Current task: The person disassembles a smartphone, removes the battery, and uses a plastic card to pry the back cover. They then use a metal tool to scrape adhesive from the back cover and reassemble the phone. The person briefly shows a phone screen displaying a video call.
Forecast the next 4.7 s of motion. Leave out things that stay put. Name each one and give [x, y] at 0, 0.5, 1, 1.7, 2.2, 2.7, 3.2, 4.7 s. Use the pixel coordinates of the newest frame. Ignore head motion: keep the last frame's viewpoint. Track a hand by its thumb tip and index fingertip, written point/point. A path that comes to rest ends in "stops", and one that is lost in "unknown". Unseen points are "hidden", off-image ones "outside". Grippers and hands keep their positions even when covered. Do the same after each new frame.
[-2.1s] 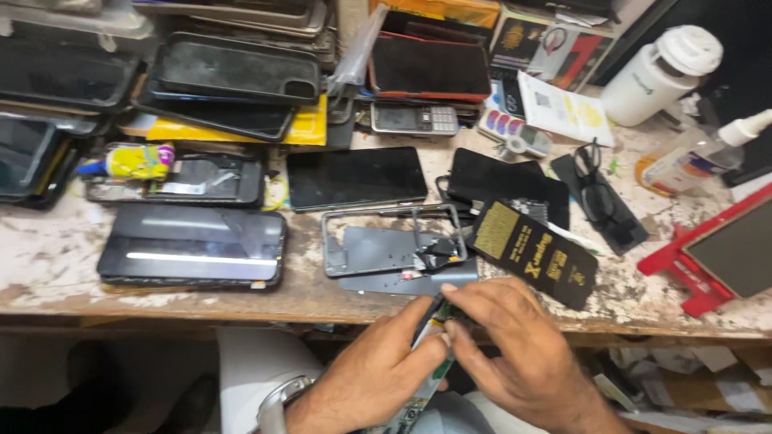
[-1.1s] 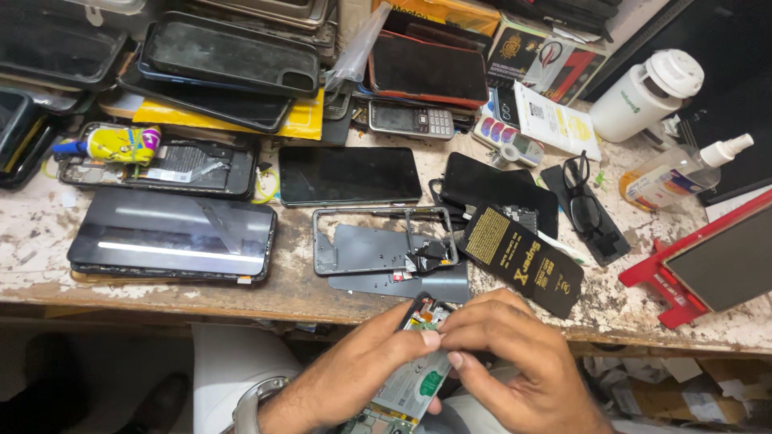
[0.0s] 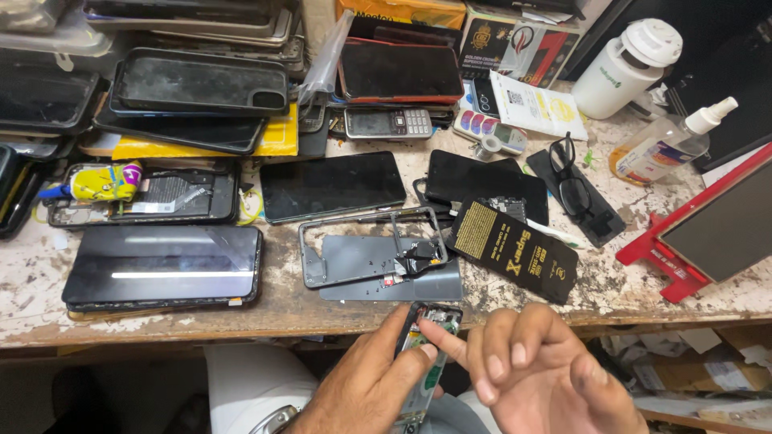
opened smartphone body: [422, 386] [420, 388] [427, 412] [422, 431] [435, 432] [441, 367] [372, 276] [310, 248]
left hand: [424, 369]/[424, 335] [425, 358]/[432, 325] [433, 375]/[464, 341] [443, 381]/[472, 376] [455, 388]/[485, 375] [403, 332]/[451, 323] [458, 346]/[380, 242] [374, 280]/[322, 219]
right hand: [586, 357]/[523, 357] [578, 338]/[525, 346] [471, 351]/[456, 316] [451, 335]/[452, 334] [472, 352]/[457, 336] [508, 296]/[498, 289] [474, 267]/[468, 258] [405, 262]/[400, 248]

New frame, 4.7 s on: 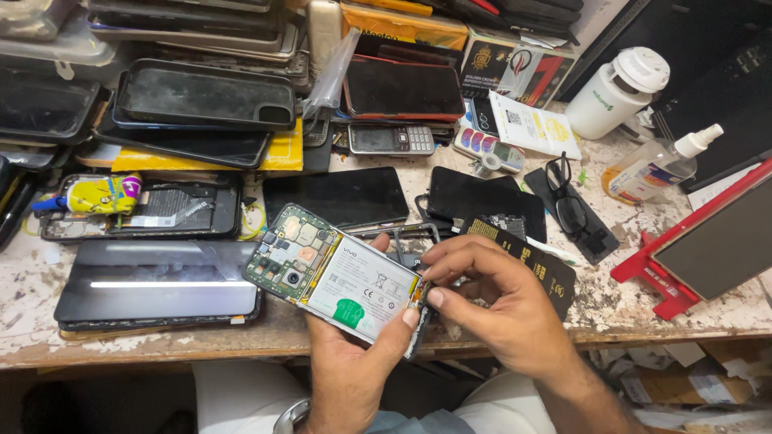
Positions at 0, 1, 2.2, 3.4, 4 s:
opened smartphone body: [340, 280] [325, 277] [308, 273] [322, 283] [358, 293]
left hand: [408, 314]/[351, 250] [399, 316]/[318, 246] [379, 311]/[324, 245] [391, 330]/[339, 252] [391, 299]/[339, 243]
right hand: [438, 296]/[432, 281] [427, 291]/[421, 271] [405, 286]/[395, 265] [432, 320]/[417, 290] [433, 376]/[435, 333]

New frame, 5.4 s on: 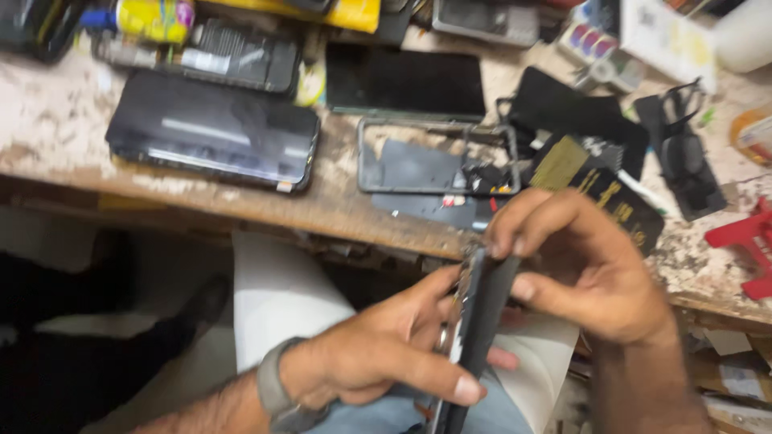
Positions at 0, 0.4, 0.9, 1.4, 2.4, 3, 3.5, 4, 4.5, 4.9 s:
opened smartphone body: [458, 344] [433, 311] [427, 280] [430, 274] [399, 233] [353, 179] [339, 196] [323, 207] [323, 214] [327, 205]
black phone display panel: [485, 332] [465, 313] [460, 289] [482, 280] [430, 241] [389, 178] [371, 200] [356, 208] [366, 224] [377, 229]
left hand: [458, 393]/[501, 277] [443, 347]/[475, 256] [429, 301]/[476, 228] [432, 315]/[466, 217] [415, 226]/[471, 200] [322, 128]/[449, 132] [304, 166]/[420, 138] [282, 210]/[412, 151] [294, 256]/[412, 158] [335, 302]/[390, 167]
right hand: [517, 289]/[527, 256] [513, 264]/[506, 251] [500, 224]/[494, 195] [521, 236]/[513, 210] [475, 204]/[492, 150] [473, 265]/[457, 234] [458, 317]/[452, 258] [466, 315]/[440, 264] [447, 316]/[439, 287] [441, 307]/[452, 280]

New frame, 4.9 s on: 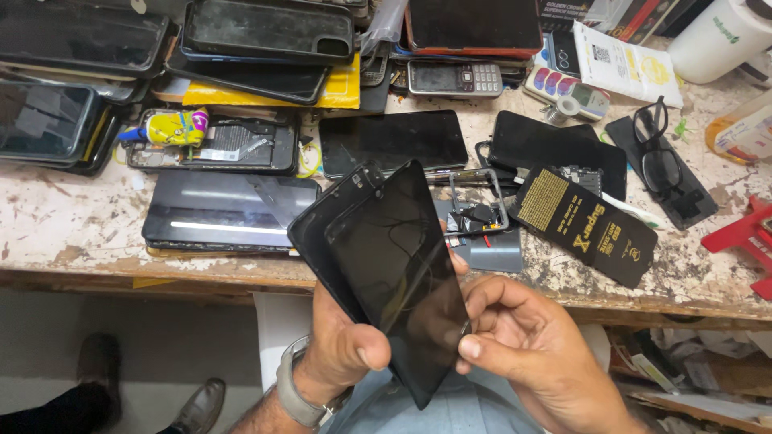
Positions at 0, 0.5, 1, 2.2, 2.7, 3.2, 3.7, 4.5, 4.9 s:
opened smartphone body: [356, 271] [365, 271] [387, 269] [359, 251] [381, 243] [363, 241] [305, 237] [285, 243] [260, 250]
black phone display panel: [398, 280] [439, 265] [450, 248] [509, 219] [592, 192] [591, 167] [507, 124] [601, 31] [577, 54]
left hand: [375, 358]/[403, 227] [388, 330]/[427, 220] [409, 283]/[390, 178] [320, 203]/[398, 176] [323, 189]/[423, 168] [299, 184]/[406, 158] [231, 193]/[352, 165] [212, 203]/[336, 177] [185, 219]/[318, 178]
right hand: [467, 346]/[472, 319] [477, 349]/[477, 307] [470, 330]/[464, 297] [492, 306]/[484, 263] [579, 269]/[594, 235] [666, 209]/[683, 192] [577, 140]/[583, 124] [642, 38]/[649, 23] [616, 57]/[618, 42]

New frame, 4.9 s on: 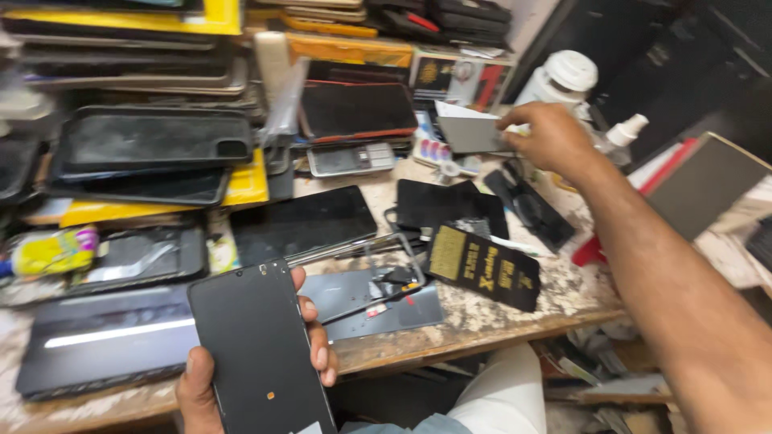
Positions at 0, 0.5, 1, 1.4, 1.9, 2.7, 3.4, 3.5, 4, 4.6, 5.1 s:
opened smartphone body: [259, 359] [178, 371] [190, 371] [220, 368] [232, 370] [318, 345] [388, 388] [384, 386] [368, 374] [364, 366] [365, 362]
metal tweezers: [344, 248] [344, 248] [323, 243] [354, 230] [378, 211] [430, 279] [481, 345] [477, 345] [470, 342] [467, 331] [467, 320]
grey phone mid-frame: [356, 275] [356, 275] [356, 275] [357, 252] [356, 240] stops
left hand: [188, 349]/[296, 274] [98, 378]/[218, 275] [113, 365]/[227, 272] [152, 365]/[249, 274] [173, 365]/[256, 276] [268, 302]/[348, 264] [341, 341]/[386, 307] [338, 338]/[384, 303] [323, 328]/[372, 297] [321, 321]/[368, 291] [323, 321]/[369, 290]
right hand: [502, 138]/[500, 126] [343, 250]/[346, 237] [330, 256]/[326, 246] [349, 221]/[331, 213] [371, 203]/[366, 188] [371, 273]/[355, 257] [418, 329]/[417, 314] [410, 332]/[411, 316] [392, 319]/[387, 306] [387, 306]/[386, 294] [392, 298]/[389, 290]

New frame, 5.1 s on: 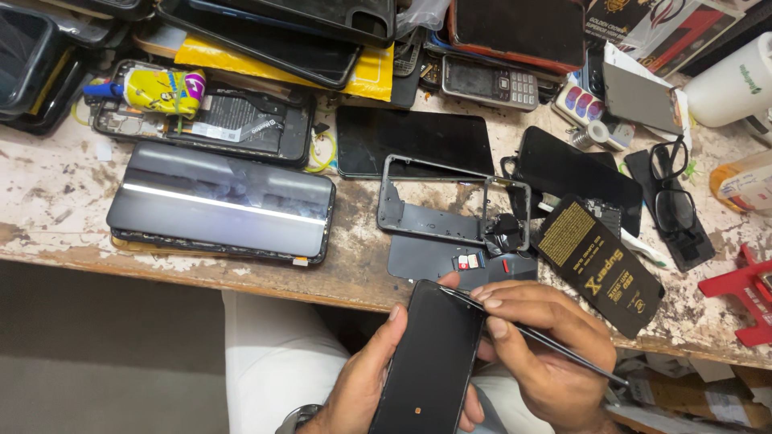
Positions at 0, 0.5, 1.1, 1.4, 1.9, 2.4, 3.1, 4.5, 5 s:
opened smartphone body: [428, 374] [428, 375] [427, 382] [421, 390] [420, 408] [425, 414] [435, 433] outside outside
metal tweezers: [533, 335] [532, 333] [527, 332] [527, 324] [531, 349] [548, 350] [579, 387] outside outside
left hand: [392, 306]/[453, 283] [394, 309]/[451, 283] [396, 315]/[450, 293] [396, 310]/[487, 375] [397, 324]/[493, 401] [403, 326]/[490, 356] [412, 334]/[501, 412] [479, 335]/[552, 331] [473, 363]/[563, 403]
right hand: [493, 317]/[494, 307] [490, 317]/[488, 309] [486, 319]/[484, 308] [481, 317]/[479, 309] [486, 338]/[482, 330] [501, 344]/[498, 341] [509, 373]/[507, 368] outside [595, 424]/[611, 402]

